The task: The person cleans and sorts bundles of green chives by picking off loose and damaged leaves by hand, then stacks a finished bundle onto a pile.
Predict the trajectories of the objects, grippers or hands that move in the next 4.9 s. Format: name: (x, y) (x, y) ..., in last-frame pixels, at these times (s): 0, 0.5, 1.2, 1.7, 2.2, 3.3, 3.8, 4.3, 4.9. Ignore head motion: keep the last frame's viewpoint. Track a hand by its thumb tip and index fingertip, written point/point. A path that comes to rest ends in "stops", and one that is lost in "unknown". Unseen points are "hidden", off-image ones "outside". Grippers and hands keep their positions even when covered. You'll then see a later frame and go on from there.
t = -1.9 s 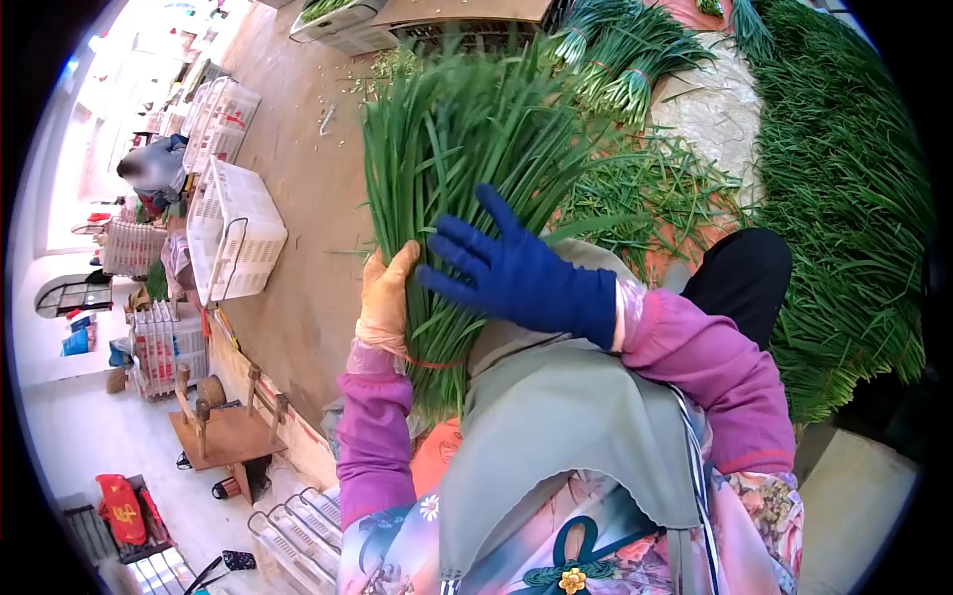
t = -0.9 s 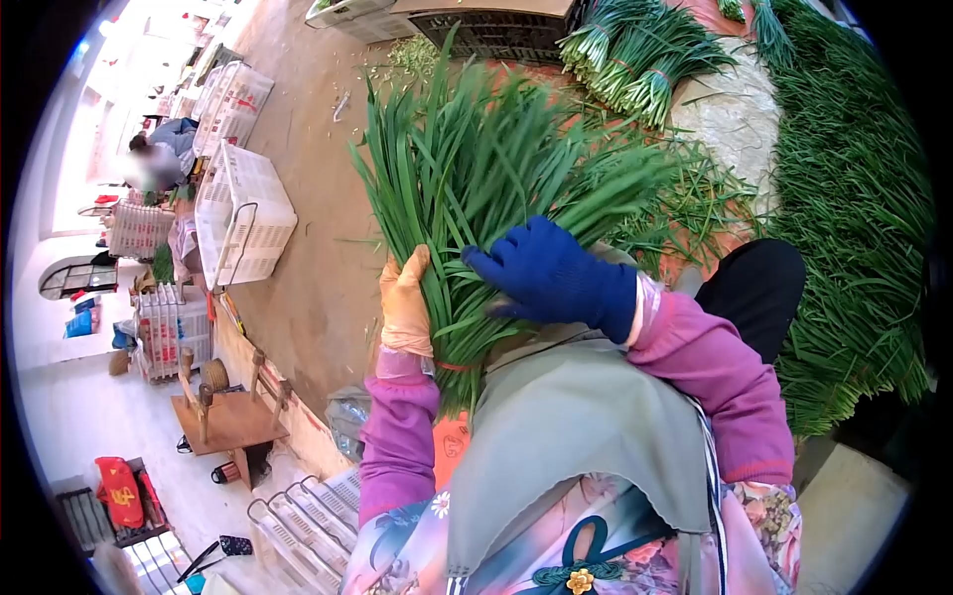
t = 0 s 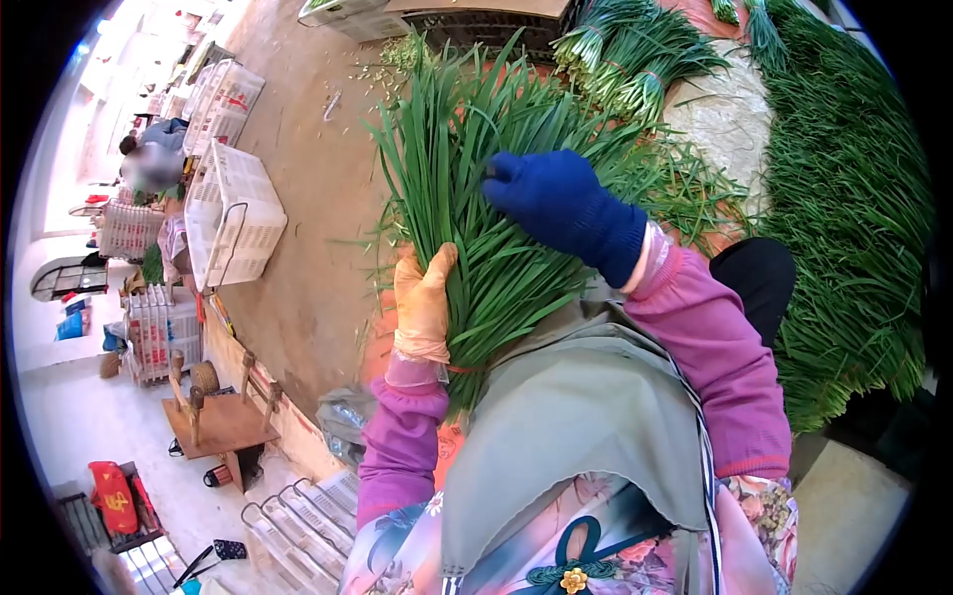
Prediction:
bundle of green chives tied with a red band: (476, 231) (501, 205) (474, 214) (457, 240) (452, 237) (463, 229) (473, 224) (467, 223) (457, 247)
left hand: (446, 247)/(443, 229) (449, 243)/(448, 228) (452, 330)/(392, 255) (414, 297)/(421, 268) (432, 267)/(433, 256) (463, 276)/(442, 246) (471, 279)/(438, 240) (467, 279)/(436, 243) (440, 267)/(431, 251)
right hand: (509, 195)/(486, 186) (477, 239)/(486, 231) (702, 211)/(688, 204) (677, 233)/(665, 232) (529, 289)/(513, 264) (497, 157)/(509, 161) (514, 113)/(522, 90) (514, 154)/(519, 165) (728, 454)/(706, 449)

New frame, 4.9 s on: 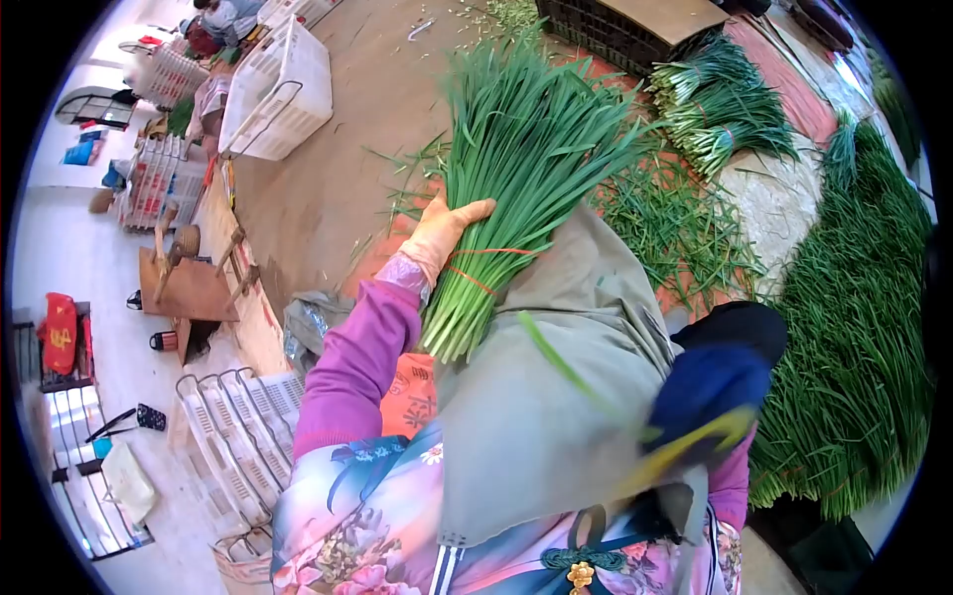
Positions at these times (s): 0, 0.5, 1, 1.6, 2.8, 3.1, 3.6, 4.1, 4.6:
bundle of green chives tied with a red band: (509, 193) (529, 184) (498, 190) (486, 193) (513, 213) (519, 214) (519, 210) (534, 210) (539, 209)
left hand: (487, 204)/(482, 188) (511, 177)/(508, 162) (444, 184)/(452, 176) (417, 210)/(434, 203) (422, 229)/(440, 219) (421, 221)/(441, 216) (432, 226)/(443, 211) (447, 214)/(464, 205) (462, 211)/(475, 201)
right hand: (711, 453)/(693, 443) (597, 260)/(595, 207) (527, 271)/(523, 220) (516, 271)/(504, 217) (749, 111)/(724, 132) (671, 124)/(660, 89) (652, 144)/(637, 142) (748, 135)/(744, 120) (687, 187)/(677, 177)

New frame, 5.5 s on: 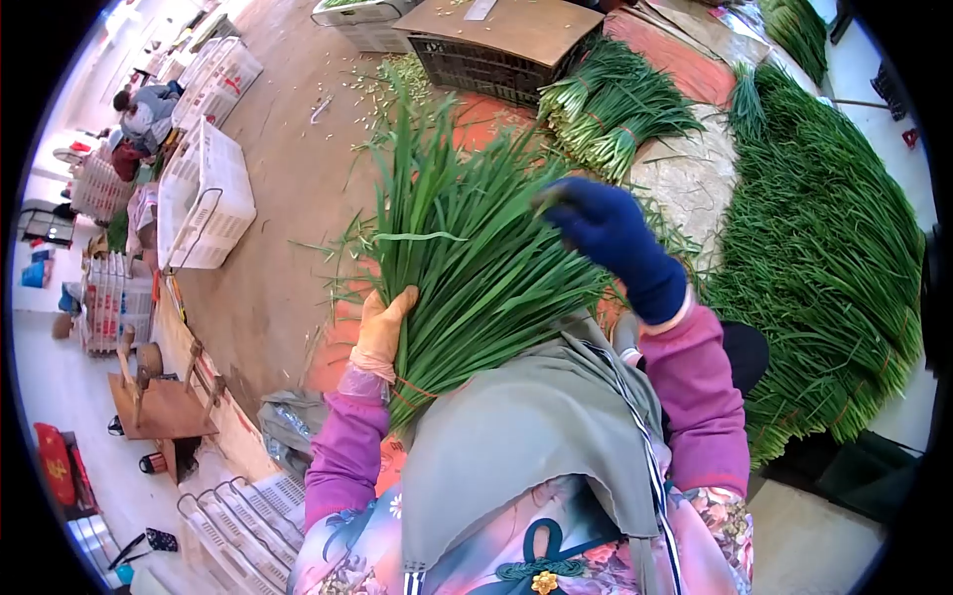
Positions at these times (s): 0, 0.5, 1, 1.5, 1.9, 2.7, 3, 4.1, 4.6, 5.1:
bundle of green chives tied with a red band: (462, 275) (464, 278) (476, 265) (486, 267) (488, 269) (488, 269) (461, 274) (466, 279) (432, 254) (432, 258)
left hand: (411, 291)/(415, 273) (424, 295)/(424, 276) (439, 304)/(438, 286) (441, 305)/(438, 288) (447, 307)/(444, 289) (450, 312)/(446, 287) (429, 300)/(431, 284) (429, 294)/(395, 233) (385, 260)/(382, 249) (386, 262)/(383, 259)
right hand: (552, 212)/(543, 199) (531, 145)/(508, 159) (499, 130)/(462, 91) (556, 81)/(548, 64) (504, 150)/(501, 147) (526, 130)/(512, 134) (472, 221)/(453, 180) (532, 336)/(519, 310) (463, 318)/(440, 268) (477, 322)/(459, 280)

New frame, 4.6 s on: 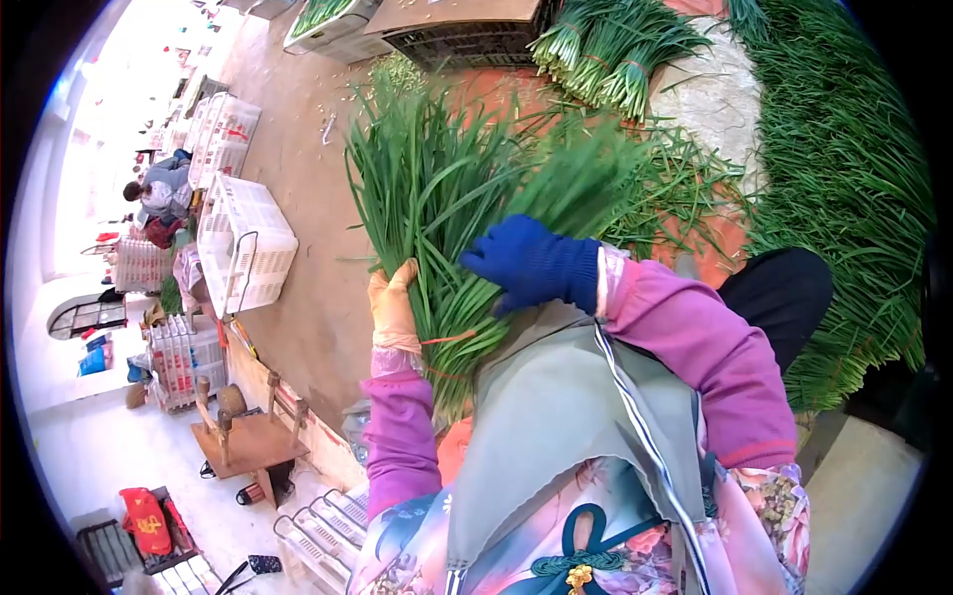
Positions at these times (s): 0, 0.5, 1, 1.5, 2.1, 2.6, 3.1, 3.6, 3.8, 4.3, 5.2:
bundle of green chives tied with a red band: (454, 245) (454, 249) (461, 260) (477, 261) (493, 251) (499, 246) (504, 251) (511, 249) (513, 249) (504, 251) (501, 252)
left hand: (412, 262)/(406, 252) (412, 264)/(410, 261) (427, 272)/(421, 262) (440, 282)/(432, 271) (449, 293)/(434, 267) (452, 302)/(435, 274) (451, 305)/(440, 282) (452, 300)/(441, 276) (450, 299)/(440, 278) (449, 285)/(440, 264) (475, 351)/(415, 281)
right hand: (498, 303)/(461, 258) (513, 304)/(482, 266) (455, 176)/(446, 149) (467, 150)/(457, 149) (479, 79)/(467, 83) (494, 82)/(478, 82) (490, 89)/(454, 86) (568, 81)/(515, 57) (554, 94)/(534, 89) (572, 172)/(522, 133) (700, 188)/(688, 165)

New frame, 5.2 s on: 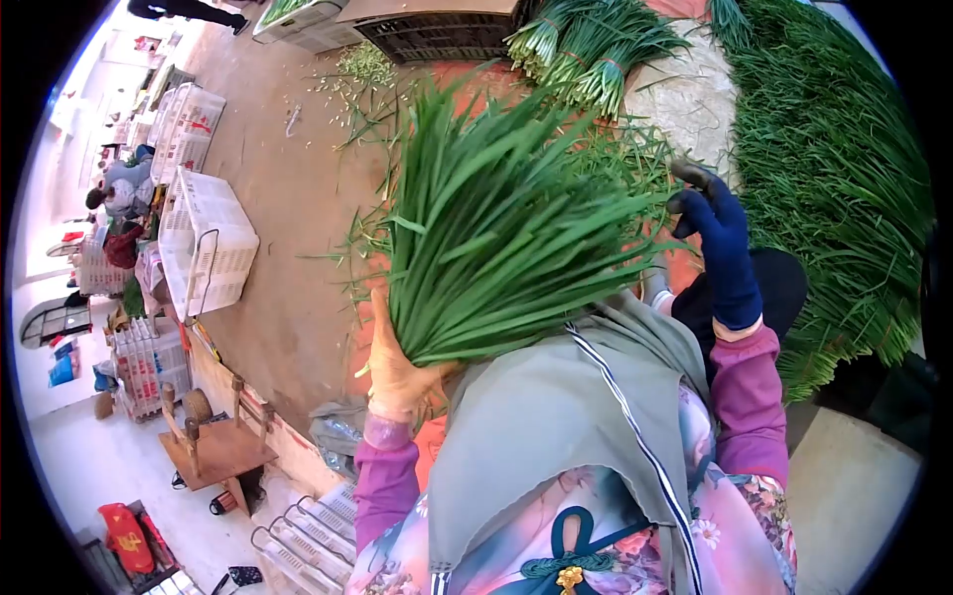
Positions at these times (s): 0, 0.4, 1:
bundle of green chives tied with a red band: (476, 253) (405, 240) (435, 245)
left hand: (450, 356)/(386, 284) (378, 322)/(384, 296) (413, 225)/(405, 212)
right hand: (686, 192)/(674, 168) (670, 215)/(657, 195) (512, 353)/(481, 334)

